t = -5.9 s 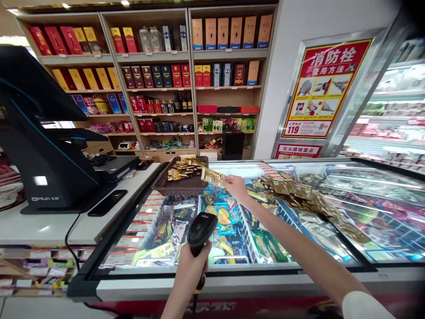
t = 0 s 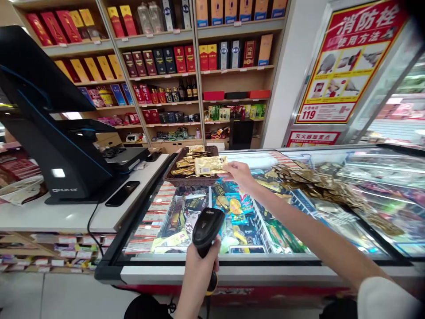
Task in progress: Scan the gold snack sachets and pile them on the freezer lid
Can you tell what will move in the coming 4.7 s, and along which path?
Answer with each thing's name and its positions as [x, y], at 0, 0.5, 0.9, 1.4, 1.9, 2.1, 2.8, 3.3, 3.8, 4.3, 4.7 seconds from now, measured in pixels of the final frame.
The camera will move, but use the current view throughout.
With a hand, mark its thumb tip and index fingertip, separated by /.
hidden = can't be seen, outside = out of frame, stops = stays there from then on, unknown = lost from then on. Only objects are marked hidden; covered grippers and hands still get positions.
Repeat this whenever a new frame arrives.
black handheld barcode scanner: [207, 229] [242, 196] [242, 196] [244, 199] [237, 200] [236, 201] [210, 207] [216, 208] [226, 214] [224, 219] [228, 220]
gold snack sachet: [211, 166] [266, 177] [263, 181] [265, 181] hidden hidden hidden hidden hidden hidden hidden
gold snack sachet: hidden hidden hidden hidden hidden hidden [203, 171] [216, 164] [226, 187] [242, 205] [235, 198]
left hand: [221, 238]/[219, 242] [253, 207]/[248, 212] [253, 208]/[249, 216] [256, 211]/[250, 216] [250, 212]/[243, 215] [249, 212]/[243, 216] [221, 215]/[218, 223] [227, 217]/[224, 221] [240, 227]/[235, 230] [238, 231]/[234, 236] [243, 232]/[236, 235]
right hand: [220, 165]/[225, 168] [276, 181]/[280, 186] [272, 185]/[275, 189] [276, 186]/[278, 189] [309, 176]/[306, 179] [284, 179]/[280, 184] [203, 180]/[208, 175] [216, 160]/[220, 166] [238, 175]/[239, 164] [238, 196]/[244, 193] [238, 213]/[243, 205]

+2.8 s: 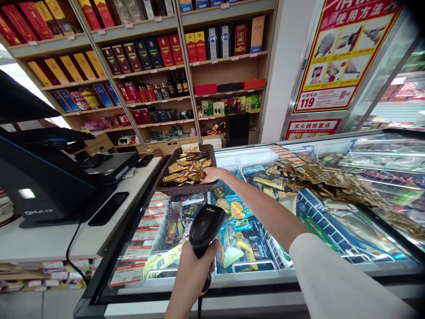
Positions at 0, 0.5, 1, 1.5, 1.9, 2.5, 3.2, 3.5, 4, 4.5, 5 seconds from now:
black handheld barcode scanner: [207, 228] [213, 229] [226, 237] [224, 246] [228, 246] [239, 216] [241, 213] [244, 215] [238, 217] [219, 232] [203, 247]
gold snack sachet: [198, 176] [211, 170] [223, 197] [243, 214] [235, 205] [263, 184] [267, 185] [275, 180] [317, 192] stops
left hand: [220, 238]/[217, 247] [228, 241]/[224, 245] [244, 255]/[238, 256] [243, 263]/[237, 265] [248, 263]/[240, 263] [257, 231]/[249, 242] [259, 229]/[252, 239] [261, 231]/[252, 237] [262, 233]/[250, 234] [242, 246]/[233, 247] [222, 262]/[218, 265]
right hand: [199, 187]/[204, 180] [211, 164]/[216, 170] [238, 182]/[238, 168] [239, 205]/[246, 199] [240, 223]/[245, 213] [271, 181]/[284, 191] [276, 185]/[284, 194] [284, 179]/[290, 189] [278, 188]/[281, 190] [203, 176]/[204, 173] [221, 169]/[222, 174]

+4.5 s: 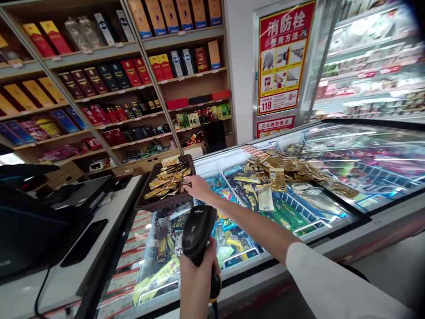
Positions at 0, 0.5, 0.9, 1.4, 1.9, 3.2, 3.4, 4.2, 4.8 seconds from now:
black handheld barcode scanner: [198, 232] [186, 250] [197, 252] [210, 232] [209, 233] [216, 214] [216, 219] [197, 235] [183, 290]
gold snack sachet: hidden [195, 182] [211, 188] [239, 199] [247, 195] [231, 183] [244, 180] hidden hidden
left hand: [216, 238]/[212, 243] [203, 258]/[202, 263] [214, 263]/[212, 268] [228, 241]/[223, 245] [227, 241]/[223, 246] [231, 221]/[228, 231] [232, 226]/[228, 232] [216, 244]/[212, 247] [200, 301]/[199, 301]
right hand: [184, 187]/[185, 184] [198, 177]/[201, 181] unknown

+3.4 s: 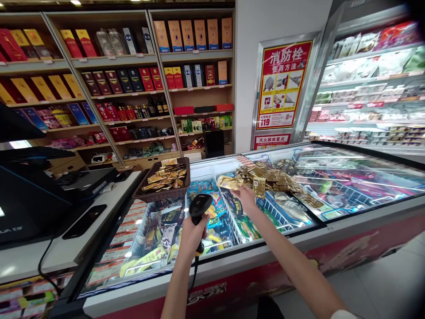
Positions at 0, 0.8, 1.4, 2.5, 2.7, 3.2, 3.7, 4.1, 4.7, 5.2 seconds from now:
black handheld barcode scanner: [199, 208] [182, 218] [165, 255] [194, 213] [199, 208] [201, 204] [203, 205] [202, 211] [200, 220] [179, 232]
gold snack sachet: hidden hidden hidden [214, 188] [218, 186] [215, 185] [216, 185] [235, 185] hidden hidden
left hand: [210, 214]/[207, 220] [195, 225]/[193, 229] [176, 261]/[176, 266] [206, 220]/[202, 229] [209, 216]/[204, 228] [212, 210]/[208, 221] [214, 213]/[211, 220] [213, 218]/[209, 227] [211, 226]/[208, 232] [190, 239]/[187, 246]
right hand: [235, 183]/[238, 186] [205, 183]/[203, 184] [170, 191]/[177, 186] [218, 189]/[222, 189] [222, 186]/[226, 189] [221, 183]/[227, 187] [223, 184]/[227, 187] [242, 186]/[244, 185] [241, 191]/[242, 192] [185, 188]/[183, 191]

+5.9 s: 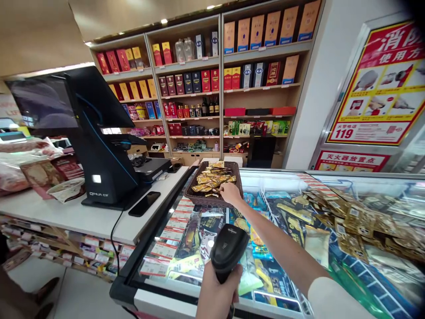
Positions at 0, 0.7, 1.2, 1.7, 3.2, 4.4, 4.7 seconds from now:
black handheld barcode scanner: [228, 250] [231, 272] [261, 257] [274, 256] [257, 265] [232, 272] [253, 279]
gold snack sachet: [213, 193] [245, 207] [292, 221] [299, 221] hidden hidden hidden
gold snack sachet: hidden hidden hidden hidden hidden [255, 195] [276, 223]
left hand: [240, 266]/[231, 269] [252, 291]/[244, 294] [282, 278]/[273, 280] [294, 274]/[284, 279] [280, 289]/[271, 292] [252, 293]/[246, 296] [275, 302]/[266, 305]
right hand: [221, 193]/[220, 194] [252, 205]/[255, 208] [301, 226]/[301, 225] [311, 227]/[307, 226] [303, 224]/[307, 221] [261, 193]/[265, 194] [286, 227]/[280, 226]

